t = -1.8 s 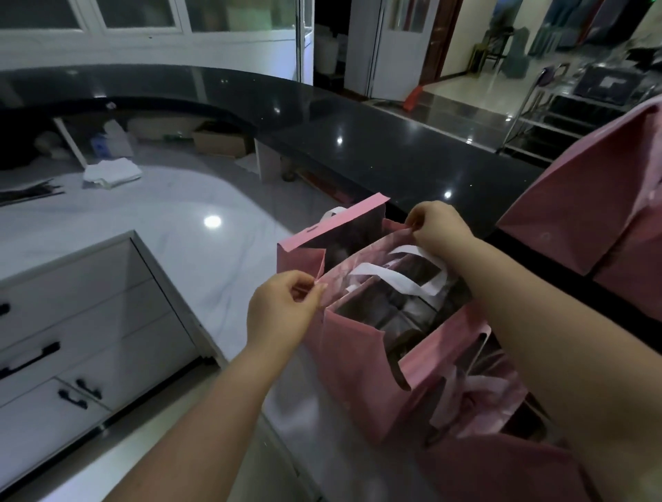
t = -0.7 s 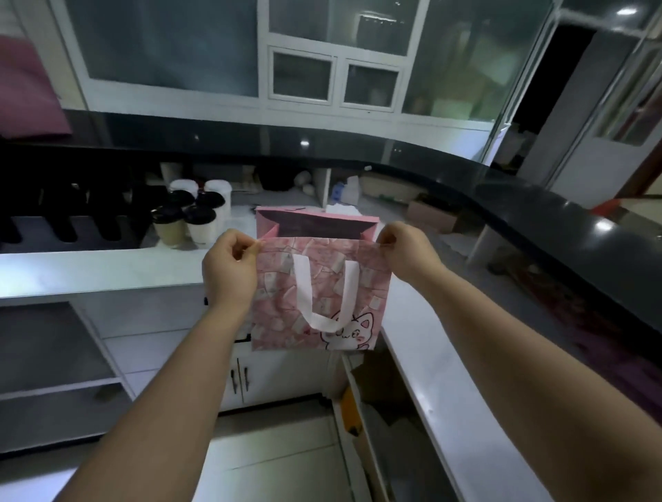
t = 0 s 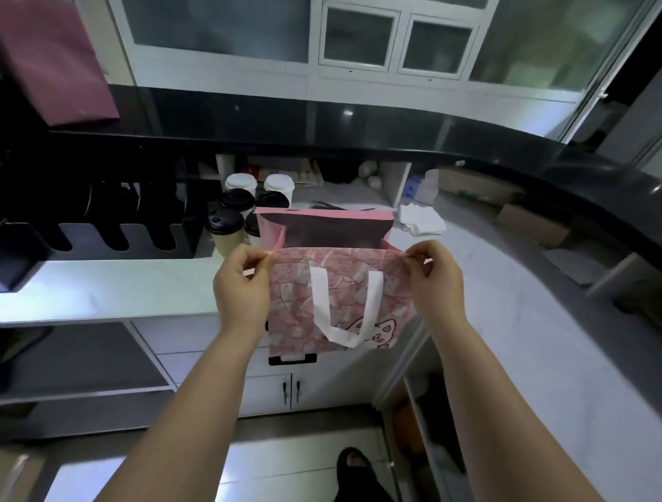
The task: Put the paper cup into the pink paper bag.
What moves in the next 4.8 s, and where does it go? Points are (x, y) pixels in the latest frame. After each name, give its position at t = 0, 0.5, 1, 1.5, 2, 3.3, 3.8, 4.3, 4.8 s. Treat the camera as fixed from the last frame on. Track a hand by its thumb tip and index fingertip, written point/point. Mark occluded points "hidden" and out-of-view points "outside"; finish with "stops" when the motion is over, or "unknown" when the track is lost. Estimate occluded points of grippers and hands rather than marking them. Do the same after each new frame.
pink paper bag with cat print: (333, 287) (365, 206) (362, 199) stops
white paper cup with black lid: (253, 229) (253, 229) (253, 229) (259, 228) (265, 226) (282, 162) (360, 149) (359, 204) (335, 212)
left hand: (274, 252)/(275, 259) (320, 178)/(324, 178) (318, 194)/(318, 183) (315, 190)/(312, 174) (248, 221)/(245, 201) (258, 153)/(256, 139) (334, 166)/(335, 160) (338, 210)/(339, 149) (344, 208)/(340, 151)
right hand: (410, 257)/(407, 255) (421, 193)/(421, 188) (404, 189)/(406, 181) (368, 180)/(366, 165) (274, 210)/(263, 187) (278, 171)/(273, 127) (353, 156)/(362, 120) (351, 205)/(346, 179) (329, 220)/(327, 193)

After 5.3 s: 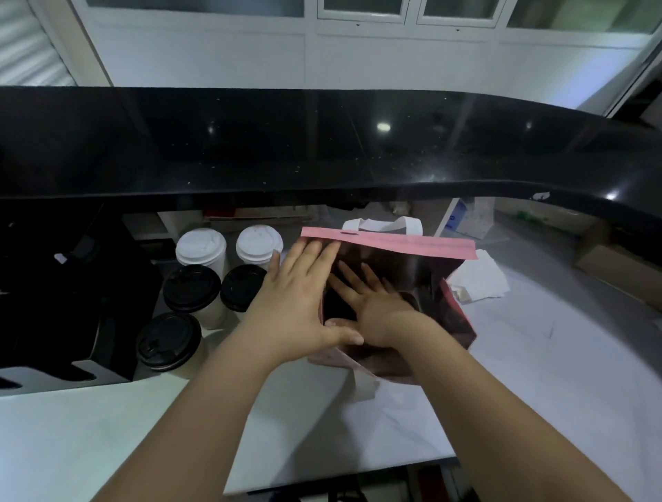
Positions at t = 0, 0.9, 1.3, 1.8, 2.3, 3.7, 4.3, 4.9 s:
pink paper bag with cat print: (391, 308) (377, 304) (377, 304) (377, 304) (377, 304) (385, 293) (382, 300) (384, 310)
brown paper cup with black lid: (173, 346) (163, 350) (167, 353) (172, 285) (419, 232) (408, 306) (380, 343) (380, 343)
left hand: (365, 333)/(335, 233) (108, 356)/(91, 319) (51, 424)/(36, 386) (120, 302)/(109, 261) (368, 246)/(369, 232) (388, 326)/(382, 223) (358, 255)/(358, 234) (324, 315)/(317, 303)
right hand: (329, 320)/(326, 269) (148, 383)/(129, 334) (157, 373)/(119, 344) (171, 309)/(135, 241) (420, 245)/(430, 178) (379, 314)/(387, 266) (402, 265)/(397, 234) (452, 330)/(456, 307)

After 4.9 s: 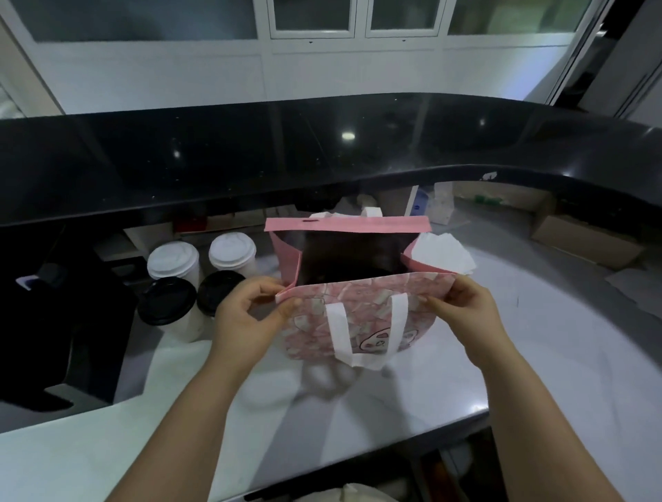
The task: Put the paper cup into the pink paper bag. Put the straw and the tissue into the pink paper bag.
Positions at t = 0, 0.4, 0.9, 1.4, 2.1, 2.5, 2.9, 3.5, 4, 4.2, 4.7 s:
pink paper bag with cat print: (357, 293) (340, 334) (332, 331) (332, 331) (332, 331) (332, 331) (332, 331) (332, 331) (332, 331) (339, 330) (327, 328)
black wrapped straws: hidden hidden hidden (316, 251) (316, 251) (323, 253) (321, 223) (313, 163) (253, 262) (287, 285) hidden
left hand: (297, 301)/(290, 291) (265, 383)/(256, 361) (215, 287)/(220, 278) (277, 243)/(274, 227) (306, 247)/(314, 236) (302, 243)/(310, 229) (291, 231)/(301, 215) (257, 211)/(265, 185) (281, 299)/(288, 262) (275, 314)/(272, 247) (283, 266)/(274, 265)
right hand: (421, 302)/(421, 280) (417, 350)/(423, 339) (429, 265)/(415, 254) (365, 237)/(360, 227) (331, 261)/(329, 257) (337, 256)/(341, 257) (352, 233)/(350, 226) (346, 190)/(348, 191) (289, 287)/(277, 285) (325, 293)/(316, 294) (312, 295)/(308, 266)

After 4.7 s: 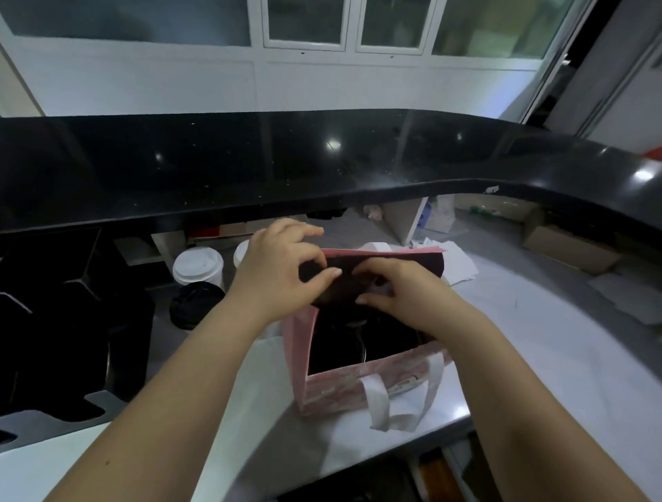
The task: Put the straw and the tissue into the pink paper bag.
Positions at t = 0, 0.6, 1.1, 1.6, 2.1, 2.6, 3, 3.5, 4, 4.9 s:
white tissue: (455, 262) (455, 262) (455, 262) (455, 262) (437, 263) (443, 266) (443, 263) (448, 265) (471, 231) (377, 274)
left hand: (337, 270)/(324, 269) (417, 237)/(424, 215) (449, 228)/(450, 217) (436, 245)/(443, 241) (437, 245)/(442, 241) (434, 246)/(440, 240) (434, 244)/(439, 237) (436, 243)/(442, 236) (443, 218)/(447, 210) (341, 305)/(337, 277)
right hand: (359, 297)/(352, 271) (443, 237)/(441, 224) (489, 236)/(488, 225) (474, 253)/(469, 246) (439, 253)/(443, 254) (450, 246)/(453, 245) (452, 250)/(452, 243) (449, 258)/(453, 247) (475, 228)/(478, 225) (379, 257)/(382, 247)

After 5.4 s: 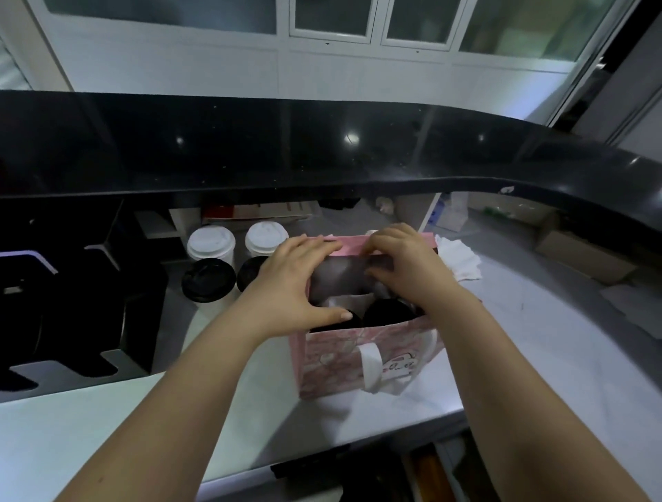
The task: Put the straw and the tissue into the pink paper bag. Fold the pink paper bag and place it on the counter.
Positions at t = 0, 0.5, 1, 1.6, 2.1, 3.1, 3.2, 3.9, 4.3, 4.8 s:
pink paper bag with cat print: (364, 321) (364, 321) (362, 325) (354, 323) (356, 331) (356, 334) (357, 335) (353, 336) (356, 324) (354, 320)
left hand: (350, 313)/(343, 238) (316, 317)/(296, 265) (322, 323)/(329, 312) (320, 311)/(313, 299) (312, 306)/(299, 286) (358, 290)/(370, 287) (362, 293)/(370, 291) (323, 306)/(324, 304) (303, 299)/(308, 293) (316, 359)/(306, 355)
right hand: (372, 268)/(363, 253) (467, 287)/(456, 265) (433, 298)/(420, 291) (420, 289)/(414, 270) (423, 290)/(445, 266) (397, 295)/(386, 291) (393, 296)/(386, 294) (417, 288)/(410, 292) (438, 273)/(425, 267) (428, 327)/(432, 319)

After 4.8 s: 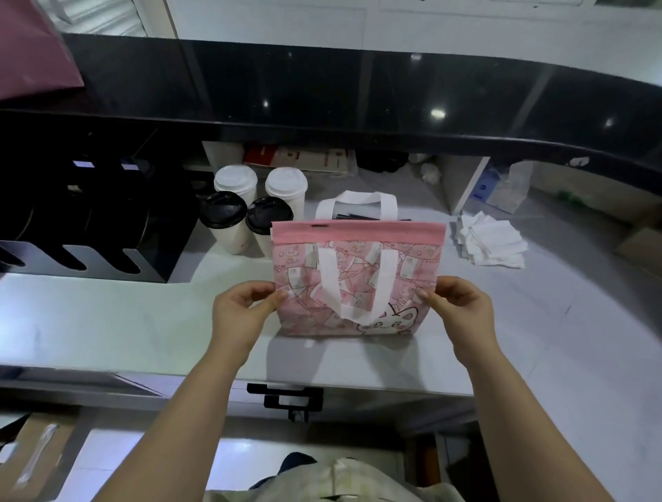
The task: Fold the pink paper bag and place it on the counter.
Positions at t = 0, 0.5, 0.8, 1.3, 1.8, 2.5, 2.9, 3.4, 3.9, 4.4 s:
pink paper bag with cat print: (355, 277) (356, 273) (356, 275) (363, 255) (418, 244) hidden hidden hidden hidden hidden
left hand: (285, 291)/(279, 286) (286, 307)/(280, 300) (285, 320)/(280, 313) (285, 306)/(286, 299) (306, 246)/(306, 243) unknown
right hand: (417, 293)/(424, 285) (416, 310)/(423, 303) (415, 324)/(421, 315) (436, 300)/(444, 294) (520, 343)/(528, 326) unknown

